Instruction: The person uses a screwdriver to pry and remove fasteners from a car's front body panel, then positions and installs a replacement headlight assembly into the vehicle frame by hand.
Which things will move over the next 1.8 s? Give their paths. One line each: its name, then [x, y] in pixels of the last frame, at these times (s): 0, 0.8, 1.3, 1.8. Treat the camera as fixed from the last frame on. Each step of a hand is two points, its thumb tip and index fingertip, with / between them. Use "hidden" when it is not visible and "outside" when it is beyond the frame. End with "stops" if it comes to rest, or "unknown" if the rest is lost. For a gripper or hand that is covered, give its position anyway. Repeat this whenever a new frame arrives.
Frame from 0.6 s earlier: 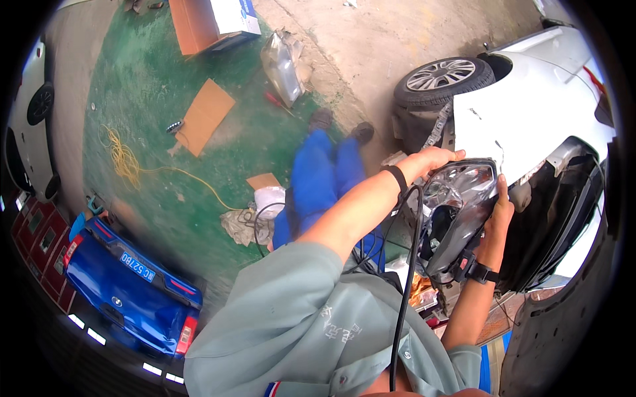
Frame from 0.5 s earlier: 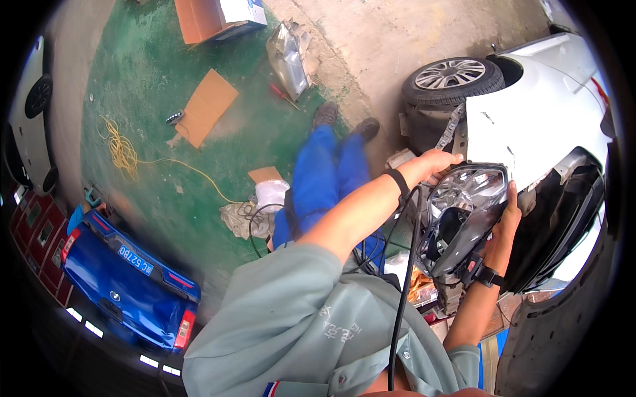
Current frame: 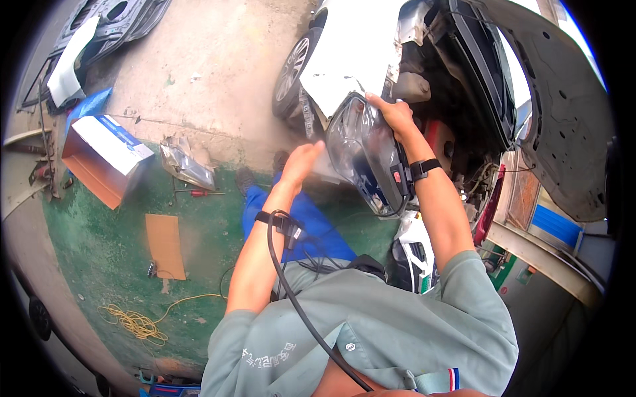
car headlight assembly: [366, 152] [345, 152] [353, 147] [346, 153]
left hand: [320, 143]/[311, 146] [316, 102]/[316, 131] [324, 73]/[312, 77] [333, 87]/[375, 83]
right hand: [370, 99]/[392, 107] [353, 100]/[387, 113] [393, 111]/[403, 120] [338, 209]/[332, 202]

